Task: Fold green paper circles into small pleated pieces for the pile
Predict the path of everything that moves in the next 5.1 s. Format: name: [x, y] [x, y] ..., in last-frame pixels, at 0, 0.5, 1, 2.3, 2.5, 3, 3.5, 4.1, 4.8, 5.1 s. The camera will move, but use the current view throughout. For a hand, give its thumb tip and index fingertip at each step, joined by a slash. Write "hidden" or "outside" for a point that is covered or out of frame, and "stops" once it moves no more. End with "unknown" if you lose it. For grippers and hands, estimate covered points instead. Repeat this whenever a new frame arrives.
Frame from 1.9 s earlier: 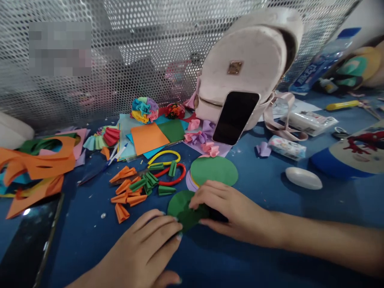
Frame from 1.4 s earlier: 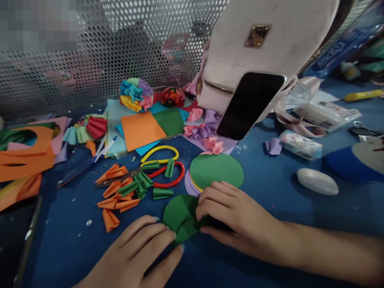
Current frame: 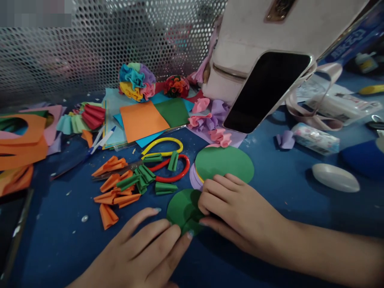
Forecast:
dark green paper circle: [185, 212] [185, 212] [186, 210] [201, 225] [194, 225] [204, 236] [200, 232] [205, 218] stops
left hand: [187, 274]/[190, 240] [179, 255]/[195, 241] [190, 278]/[196, 248] [194, 218]/[199, 203] [188, 222]/[192, 207] [180, 217]/[196, 188] [178, 219]/[203, 209] [187, 230]/[203, 223] [196, 247]/[211, 237] [199, 251]/[211, 238]
right hand: [198, 212]/[205, 213] [197, 209]/[204, 211] [199, 210]/[204, 211] [216, 223]/[208, 215] [217, 224]/[215, 228] [236, 227]/[227, 234] [235, 241]/[220, 245] [240, 222]/[223, 224] [241, 197]/[229, 213] [239, 198]/[230, 215]

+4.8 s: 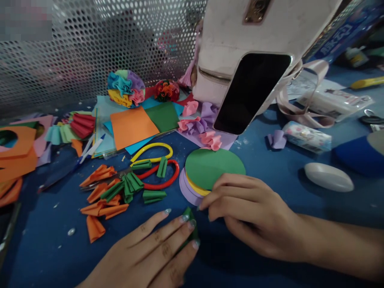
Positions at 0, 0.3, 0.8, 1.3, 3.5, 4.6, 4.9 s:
dark green paper circle: [191, 227] [192, 228] [187, 243] [188, 242] [181, 244] [185, 270] outside
left hand: [178, 261]/[196, 249] [181, 265]/[197, 250] [180, 275]/[202, 262] [178, 271]/[201, 258] [148, 271]/[173, 252] outside/[173, 283] outside
right hand: [223, 206]/[211, 224] [222, 207]/[212, 226] [221, 210]/[212, 226] [220, 211]/[210, 227] [217, 256]/[199, 265] [228, 273]/[209, 285] outside

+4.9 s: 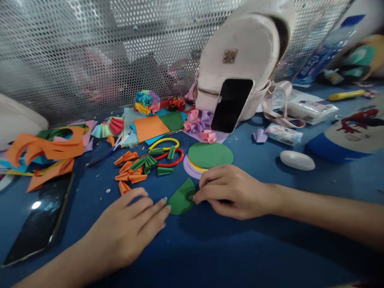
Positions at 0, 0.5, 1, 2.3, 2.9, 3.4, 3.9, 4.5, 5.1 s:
dark green paper circle: [182, 198] [179, 205] [177, 189] [180, 190] [180, 194] [178, 194] [175, 188] [181, 192] [180, 194]
left hand: [164, 220]/[172, 209] [170, 199]/[174, 198] [168, 185]/[171, 173] [160, 190]/[169, 195] [160, 193]/[168, 197] [161, 198]/[168, 202] [165, 208]/[178, 207] [167, 210]/[179, 209] [168, 215]/[180, 210]
right hand: [206, 194]/[197, 204] [187, 216]/[182, 199] [180, 178]/[180, 180] [188, 185]/[173, 186] [188, 189]/[172, 188] [190, 191]/[173, 192] [190, 213]/[173, 190] [201, 206]/[184, 191] [190, 200]/[174, 187]

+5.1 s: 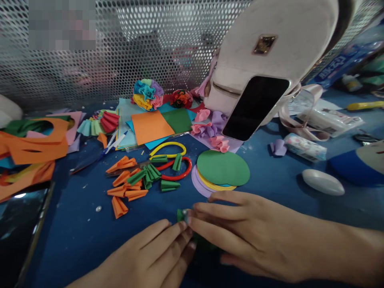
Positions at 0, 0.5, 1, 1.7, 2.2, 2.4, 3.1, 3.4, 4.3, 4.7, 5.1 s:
dark green paper circle: [196, 234] [204, 234] [204, 241] [191, 213] [205, 238] [202, 238] [200, 231] [200, 237] [202, 222] [205, 223] [207, 228]
left hand: [180, 265]/[192, 251] [191, 280]/[198, 250] [187, 260]/[193, 233] [187, 223]/[182, 224] [205, 238]/[182, 225] [209, 249]/[185, 240] [209, 254]/[197, 236] [209, 251]/[200, 235] [202, 248]/[213, 228] [200, 244]/[210, 212] [207, 256]/[212, 216]
right hand: [217, 259]/[188, 226] [270, 272]/[233, 242] [247, 263]/[225, 242] [218, 215]/[216, 219] [208, 280]/[212, 243] [209, 264]/[217, 251] [207, 240]/[211, 248] [202, 244]/[207, 247] [208, 229]/[214, 235] [210, 235]/[213, 238] [209, 235]/[214, 241]

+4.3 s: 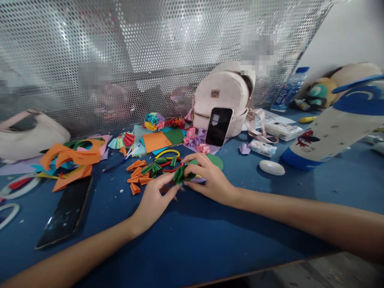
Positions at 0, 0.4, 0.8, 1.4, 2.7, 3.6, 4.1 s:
dark green paper circle: [182, 174] [183, 175] [183, 176] [183, 179] [188, 196] [189, 188] [188, 187]
left hand: [181, 184]/[188, 179] [180, 183]/[187, 172] [181, 183]/[187, 173] [181, 175]/[187, 178] [191, 193]/[188, 199] [181, 185]/[178, 181] [182, 184]/[176, 180]
right hand: [185, 180]/[187, 179] [185, 180]/[186, 180] [185, 180]/[187, 181] [188, 182]/[187, 182] [184, 191]/[196, 193] [186, 181]/[197, 188] [187, 181]/[199, 188]

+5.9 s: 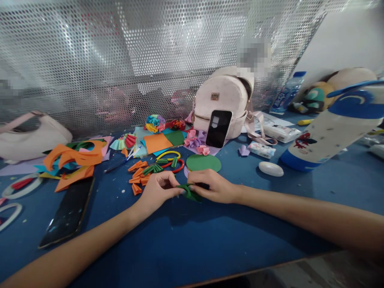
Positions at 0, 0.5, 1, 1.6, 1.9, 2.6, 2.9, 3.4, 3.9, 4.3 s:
dark green paper circle: [190, 193] [188, 184] [188, 186] [189, 185] [188, 186] [188, 191] [184, 183] [188, 175] [186, 181] [186, 180]
left hand: [189, 192]/[175, 189] [183, 185]/[174, 186] [184, 182]/[176, 184] [187, 188]/[183, 193] [187, 190]/[184, 197] [181, 178]/[176, 195] [178, 171]/[178, 182] [182, 180]/[179, 178] [181, 180]/[181, 184] [179, 178]/[183, 178]
right hand: [190, 187]/[195, 193] [184, 189]/[185, 182] [187, 179]/[194, 187] [189, 178]/[196, 187] [189, 178]/[196, 188] [188, 183]/[200, 190] [188, 180]/[190, 175] [191, 175]/[189, 169] [185, 181]/[187, 176] [184, 185]/[186, 186]

